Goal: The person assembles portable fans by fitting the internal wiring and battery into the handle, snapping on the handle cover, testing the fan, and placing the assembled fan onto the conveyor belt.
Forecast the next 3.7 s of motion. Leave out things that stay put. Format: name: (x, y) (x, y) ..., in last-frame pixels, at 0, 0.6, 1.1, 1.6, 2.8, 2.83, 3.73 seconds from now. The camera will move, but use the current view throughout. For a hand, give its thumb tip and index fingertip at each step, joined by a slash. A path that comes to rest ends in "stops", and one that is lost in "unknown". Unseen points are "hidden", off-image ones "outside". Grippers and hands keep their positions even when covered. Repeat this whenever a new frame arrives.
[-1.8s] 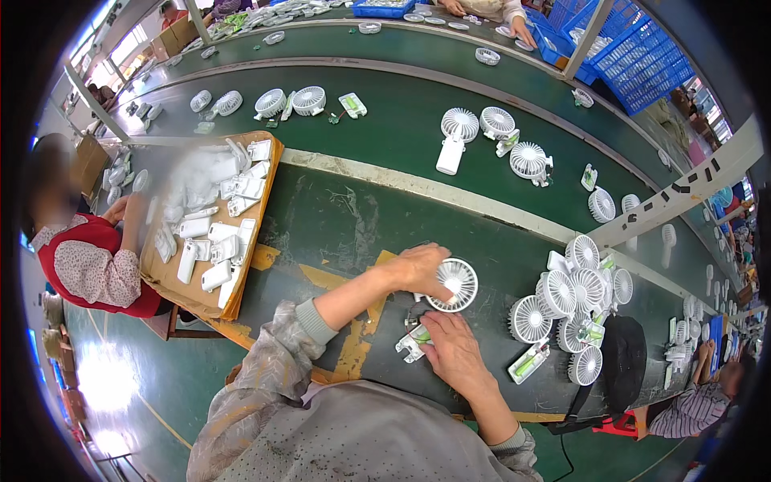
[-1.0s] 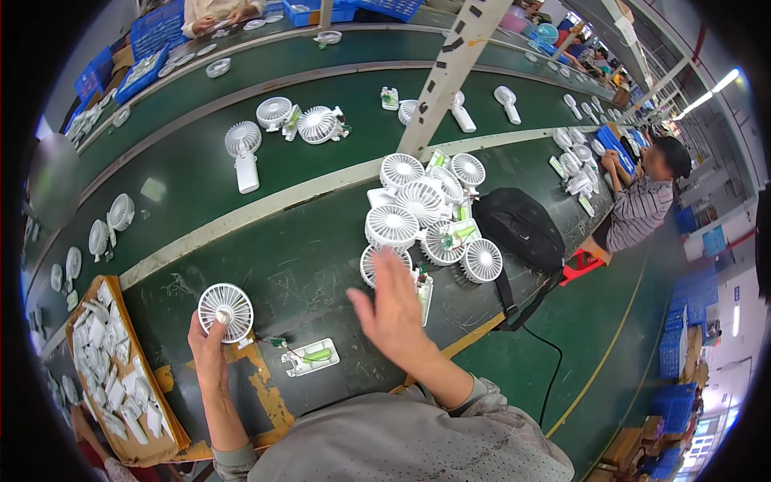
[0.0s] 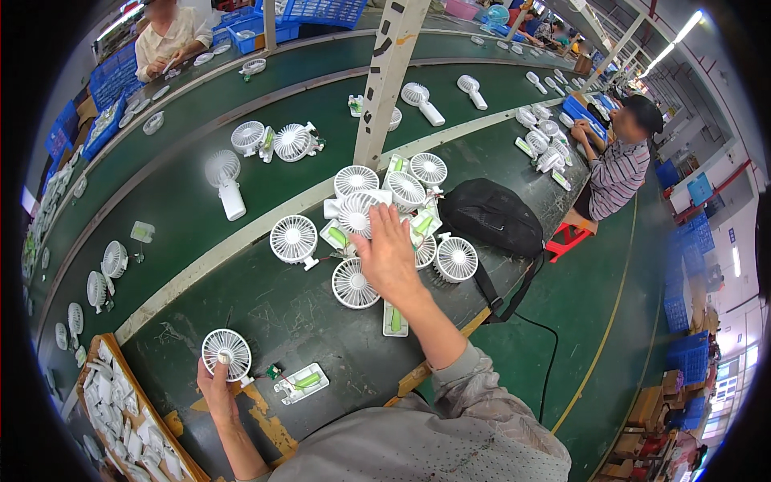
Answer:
white handheld fan: (225, 355) (223, 355) (221, 353) (223, 353) (232, 349) (233, 349) (249, 349)
black bag: (492, 216) (506, 218) stops
left hand: (220, 358)/(216, 347) (216, 356)/(215, 347) (214, 353)/(214, 346) (216, 354)/(217, 346) (228, 353)/(223, 346) (228, 352)/(223, 345) (236, 355)/(231, 341)
right hand: (361, 235)/(383, 208) (457, 215)/(452, 201) (430, 240)/(436, 214) (392, 295)/(394, 270) (302, 397)/(290, 374) (304, 395)/(293, 373) (283, 376)/(283, 374)

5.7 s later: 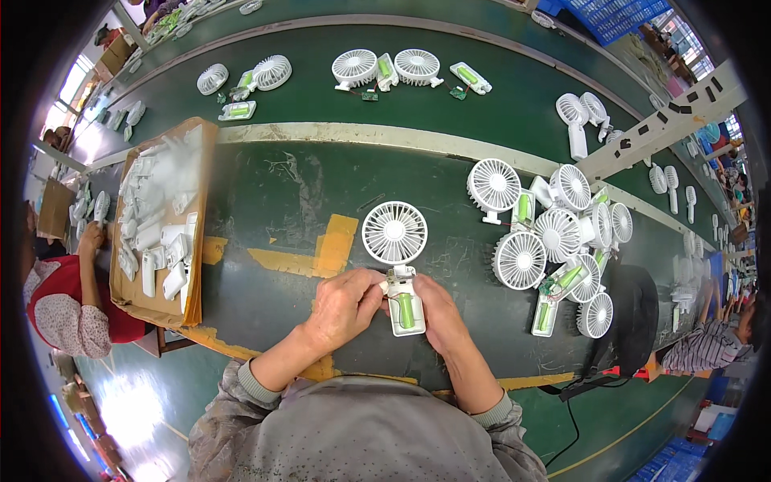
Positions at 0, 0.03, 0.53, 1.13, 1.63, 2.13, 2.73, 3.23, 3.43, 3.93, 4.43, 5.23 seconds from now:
white handle cover: hidden hidden hidden hidden hidden hidden hidden hidden hidden (169, 170) (252, 241) (355, 290)
left hand: (382, 289)/(382, 283) (381, 289)/(381, 284) (378, 289)/(378, 284) (377, 291)/(378, 283) (379, 301)/(395, 282) (384, 304)/(397, 284) (389, 305)/(390, 299) (195, 207)/(182, 168) (199, 204)/(187, 157) (176, 187)/(167, 174) (256, 228)/(270, 227) (354, 319)/(339, 280)
right hand: (413, 276)/(393, 279) (417, 273)/(394, 278) (412, 273)/(392, 277) (409, 277)/(392, 279) (396, 293)/(388, 277) (399, 293)/(392, 276) (418, 277)/(408, 273) unknown

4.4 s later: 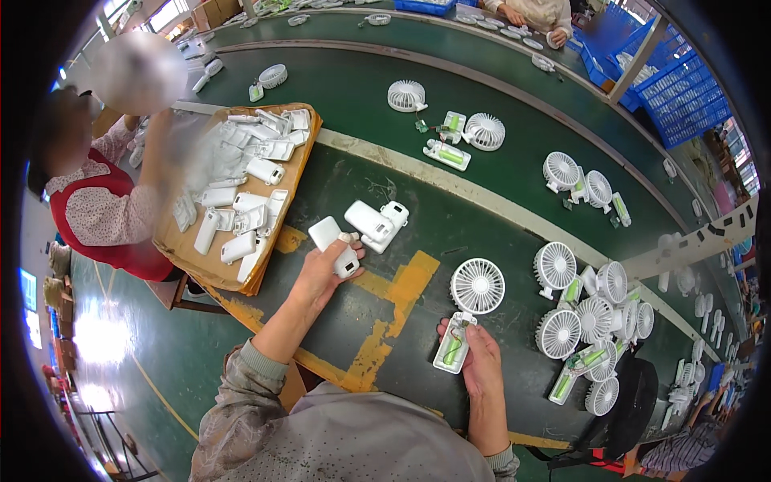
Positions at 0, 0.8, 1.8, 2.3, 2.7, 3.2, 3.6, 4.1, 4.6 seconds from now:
white handheld fan: (475, 296) (481, 298) (477, 295) (474, 296) (477, 299) (497, 307) (504, 297) (444, 104) (472, 122)
white handheld fan: (406, 95) (406, 95) (406, 95) (406, 95) (406, 95) (406, 95) (406, 95) (406, 95) (524, 132)
white handle cover: (334, 246) (433, 321) (459, 336) (454, 339) (456, 338) (457, 344) (463, 336) (438, 118) (460, 141)
left hand: (344, 236)/(353, 239) (408, 346)/(409, 308) (435, 363)/(431, 317) (436, 367)/(430, 324) (429, 370)/(433, 326) (444, 360)/(435, 351) (447, 349)/(440, 344) (406, 137)/(402, 115) (499, 154)/(506, 120)

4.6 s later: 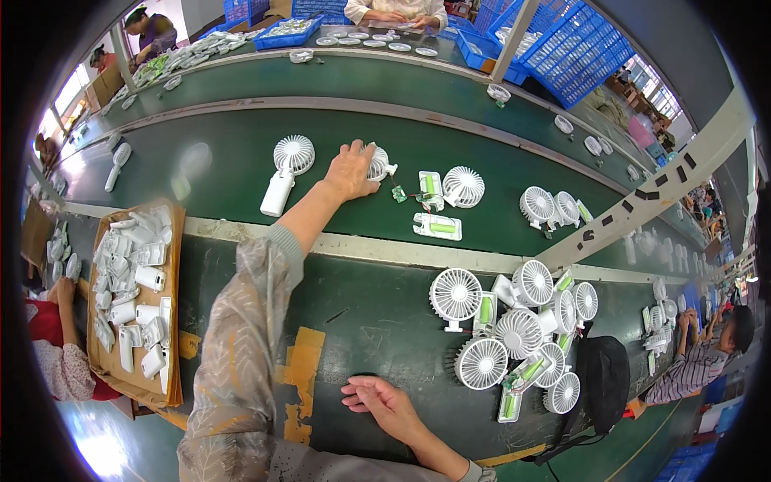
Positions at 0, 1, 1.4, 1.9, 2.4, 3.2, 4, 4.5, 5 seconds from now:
white handheld fan: (376, 164) (301, 414) (279, 396) (279, 377) (334, 408) (364, 376) stops
left hand: (374, 183)/(373, 143) (295, 410)/(299, 373) (290, 382)/(282, 335) (276, 360)/(269, 312) (333, 400)/(324, 346) (341, 393)/(339, 367) (351, 407)/(353, 400) (340, 404)/(342, 395) (347, 399)/(347, 394)
right hand: (364, 389)/(351, 380) (350, 371)/(337, 355) (372, 400)/(364, 375) (362, 411)/(365, 402) (366, 408)/(356, 405) (373, 395)/(360, 395) (380, 391)/(361, 391) stops

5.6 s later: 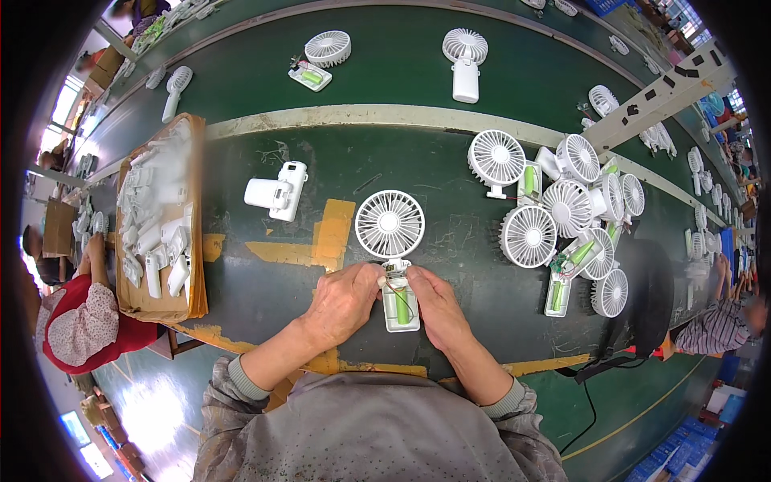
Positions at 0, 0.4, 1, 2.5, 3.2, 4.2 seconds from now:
white handheld fan: (392, 240) (389, 241) (394, 240) (413, 234) (408, 234) (394, 233)
white handle cover: (267, 193) (267, 193) (267, 193) (267, 193) (339, 252) (386, 288)
left hand: (376, 284)/(377, 277) (373, 299)/(393, 275) (385, 296)/(396, 278) (284, 225)/(298, 191) (347, 285)/(322, 245) (391, 319)/(364, 270)
right hand: (412, 269)/(392, 272) (405, 278)/(391, 268) (403, 284)/(394, 264) (409, 266)/(395, 265) (407, 268)/(394, 264) (405, 287)/(386, 258)

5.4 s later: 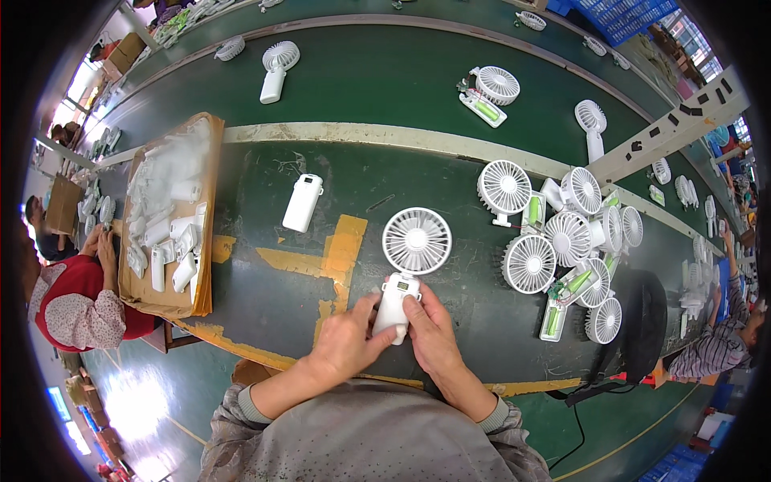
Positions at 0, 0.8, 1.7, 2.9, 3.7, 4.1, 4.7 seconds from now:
white handheld fan: (413, 255) (442, 265) (417, 74) (443, 73) (520, 187) (505, 145) (475, 84)
white handle cover: (395, 307) (407, 310) (395, 95) (428, 90) (470, 229) (467, 177) (457, 101)
left hand: (396, 331)/(377, 301) (404, 332)/(396, 319) (507, 131)/(527, 116) (439, 110)/(420, 82) (463, 257)/(448, 229) (459, 194)/(446, 175) (460, 123)/(440, 92)
right hand: (406, 298)/(399, 278) (414, 298)/(411, 275) (401, 290)/(392, 281) (428, 307)/(413, 307) (485, 222)/(478, 196) (470, 195)/(470, 178) (384, 305)/(398, 282)

